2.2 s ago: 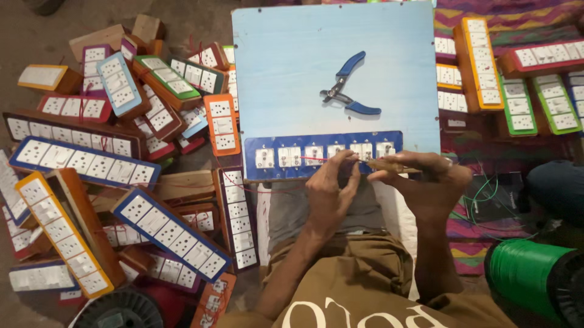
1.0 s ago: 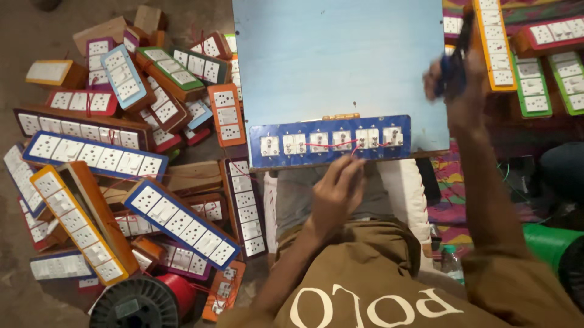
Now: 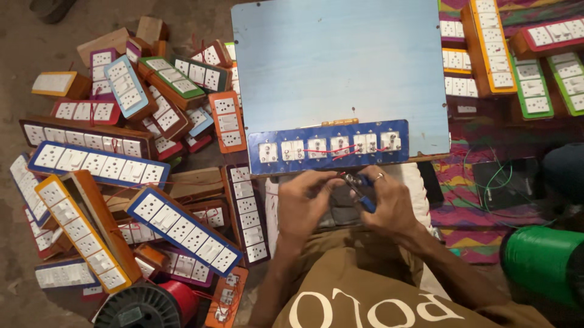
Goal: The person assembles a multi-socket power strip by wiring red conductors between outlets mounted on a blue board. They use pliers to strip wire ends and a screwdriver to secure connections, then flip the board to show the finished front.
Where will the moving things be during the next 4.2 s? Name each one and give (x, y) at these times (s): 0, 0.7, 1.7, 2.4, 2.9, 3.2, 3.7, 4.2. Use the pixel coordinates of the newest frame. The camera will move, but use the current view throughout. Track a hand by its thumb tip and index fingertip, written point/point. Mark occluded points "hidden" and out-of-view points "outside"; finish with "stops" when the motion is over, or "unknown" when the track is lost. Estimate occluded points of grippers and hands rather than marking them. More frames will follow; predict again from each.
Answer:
blue-handled wire stripper pliers: (358, 189) (392, 169) (384, 168) (341, 80) stops
yellow-handled screwdriver: (338, 122) (338, 122) (338, 122) (338, 122) (390, 123) (394, 142) (398, 149) (392, 153)
red wire: (338, 178) (345, 158) (357, 153) (330, 156) (334, 157) (336, 158) (337, 162) (329, 164)
left hand: (339, 181)/(337, 171) (347, 163)/(338, 162) (378, 171)/(356, 159) (339, 168)/(330, 165) (344, 162)/(329, 154) (344, 160)/(333, 154) (344, 165)/(329, 151) (339, 163)/(326, 146)
right hand: (354, 192)/(360, 176) (382, 171)/(398, 151) (383, 185)/(389, 150) (334, 130)/(329, 124) (375, 134)/(394, 105) (359, 153)/(367, 141) (355, 165)/(362, 148) (358, 167)/(347, 161)

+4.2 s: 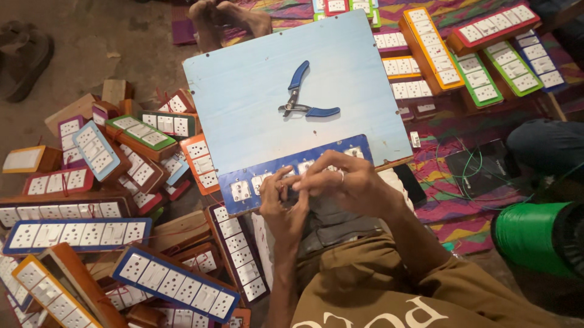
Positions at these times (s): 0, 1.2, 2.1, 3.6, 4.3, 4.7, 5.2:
yellow-handled screwdriver: (319, 180) (332, 185) (316, 181) (293, 189) (286, 185) (275, 184) (276, 186)
red wire: (294, 186) (296, 176) (291, 177) (293, 176) (282, 181) (276, 181) (274, 184)
left hand: (303, 183)/(287, 170) (291, 181)/(286, 177) (291, 187)/(279, 186) (288, 192)/(290, 175) (289, 188)/(268, 190) (279, 187)/(266, 183) (279, 187)/(268, 185)
right hand: (317, 186)/(301, 184) (314, 180)/(316, 174) (297, 185)/(301, 161) (295, 194)/(288, 179) (313, 178)/(310, 160) (289, 180)/(283, 166) (267, 193)/(270, 173)

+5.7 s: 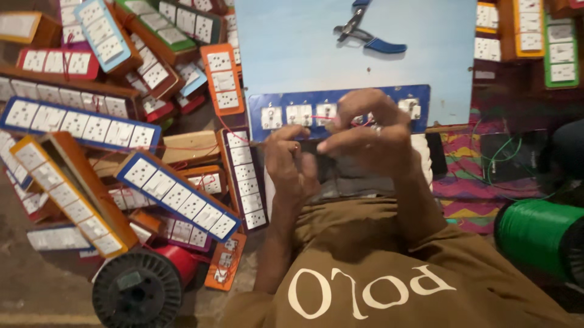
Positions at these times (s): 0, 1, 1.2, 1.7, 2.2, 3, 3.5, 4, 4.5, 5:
blue-handled wire stripper pliers: (359, 29) (359, 29) (359, 29) (359, 29) (359, 29) (359, 29) (359, 29) (457, 26) (317, 159) (330, 170)
yellow-handled screwdriver: (336, 130) (329, 125) (331, 122) (335, 120) (337, 125) (346, 129) (342, 89) stops
red wire: (310, 138) (315, 123) (315, 121) (321, 123) (317, 124) (321, 122) (331, 120) (325, 115) (301, 131) (311, 149)
left hand: (307, 145)/(301, 148) (309, 140)/(313, 122) (310, 131)/(306, 120) (318, 129)/(313, 120) (320, 127)/(313, 111) (325, 132)/(315, 113) (327, 125)/(321, 117) (323, 114)/(319, 104) (297, 135)/(292, 129) (313, 153)/(310, 144)
right hand: (326, 139)/(322, 135) (334, 121)/(326, 123) (338, 115)/(327, 116) (335, 116)/(327, 106) (333, 131)/(333, 116) (336, 120)/(351, 109) (355, 64)/(354, 18) (480, 1)/(445, 11) (316, 174)/(308, 166) (324, 183)/(327, 152)

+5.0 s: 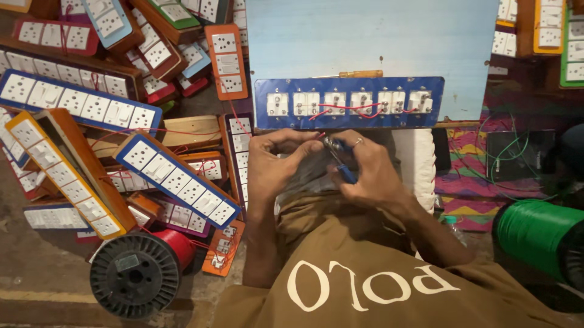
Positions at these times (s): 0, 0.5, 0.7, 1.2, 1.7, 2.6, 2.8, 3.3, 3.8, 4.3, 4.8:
blue-handled wire stripper pliers: (339, 159) (359, 159) (367, 143) (361, 126) (370, 125) (393, 36) (373, 15) stops
yellow-handled screwdriver: (354, 74) (354, 74) (354, 74) (354, 74) (354, 74) (354, 74) (360, 74) (409, 97) (353, 124) (348, 126) (360, 99)
blue socket panel with exposed terminals: (349, 103) (349, 103) (349, 103) (349, 103) (349, 103) (370, 105) (366, 102) stops
red wire: (319, 136) (302, 135) (325, 114) (328, 108) (336, 109) (337, 108) (333, 108) (325, 104) stops
left hand: (321, 140)/(319, 130) (323, 127)/(297, 142) (321, 121)/(315, 120) (326, 108)/(322, 102) (329, 112)/(326, 99) (330, 110)/(315, 115) (329, 113)/(311, 113) (320, 106)/(305, 111) (320, 108)/(316, 98) (319, 108)/(318, 97) (335, 116)/(309, 112)
right hand: (330, 172)/(336, 140) (342, 168)/(351, 142) (361, 151)/(378, 117) (368, 152)/(368, 91) (373, 150)/(373, 93) (370, 83)/(398, 27) (371, 74)/(368, 68) (392, 98)/(388, 86) (331, 119)/(341, 117) (333, 117)/(339, 112) (371, 97)/(386, 91)

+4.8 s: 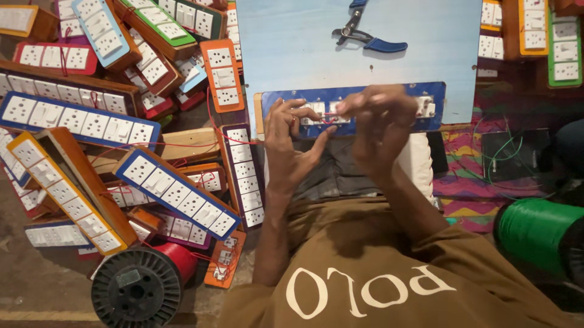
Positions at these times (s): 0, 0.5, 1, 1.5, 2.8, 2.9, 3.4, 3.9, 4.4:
yellow-handled screwdriver: (351, 111) (330, 118) (334, 117) (332, 117) (326, 121) (323, 119) (310, 131) (320, 121) (322, 119)
red wire: (321, 118) (308, 121) (312, 124) (315, 124) (308, 125) (307, 125) (298, 133) (304, 123) (307, 123)
left hand: (330, 127)/(304, 124) (322, 125)/(309, 123) (322, 125)/(307, 122) (322, 126)/(309, 125) (313, 124)/(292, 120) (313, 125)/(292, 118) (315, 125)/(297, 122) (299, 145)/(304, 120) (304, 141)/(303, 117)
right hand: (362, 109)/(376, 103) (337, 127)/(329, 118) (333, 132)/(330, 112) (331, 138)/(331, 110) (317, 115)/(327, 94) (310, 121)/(321, 101) (307, 133)/(299, 131) (315, 134)/(310, 121) (312, 129)/(313, 119)

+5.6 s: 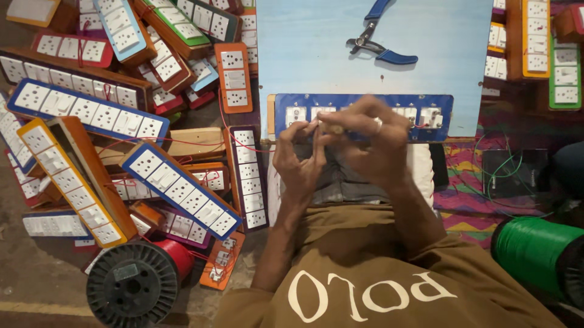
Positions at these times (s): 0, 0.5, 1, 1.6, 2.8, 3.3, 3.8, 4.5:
blue-handled wire stripper pliers: (370, 41) (370, 41) (370, 41) (442, 2) (317, 169) (333, 160) (337, 148) (349, 141)
yellow-handled screwdriver: (333, 128) (324, 124) (363, 74) (338, 90) stops
red wire: (314, 127) (311, 128) (318, 125) (293, 129) (288, 155) (281, 179) (307, 129) (304, 126)
left hand: (324, 132)/(303, 124) (319, 133)/(304, 124) (322, 126)/(313, 118) (294, 133)/(288, 118) (287, 147)/(265, 136) (296, 149)/(288, 164) (314, 126)/(305, 121) (320, 130)/(309, 128)
right hand: (323, 122)/(316, 116) (325, 128)/(319, 107) (358, 82)/(377, 66) (432, 26)/(440, 2) (302, 180)/(308, 154) (320, 175)/(320, 164) (338, 157)/(348, 111) (349, 158)/(357, 120)

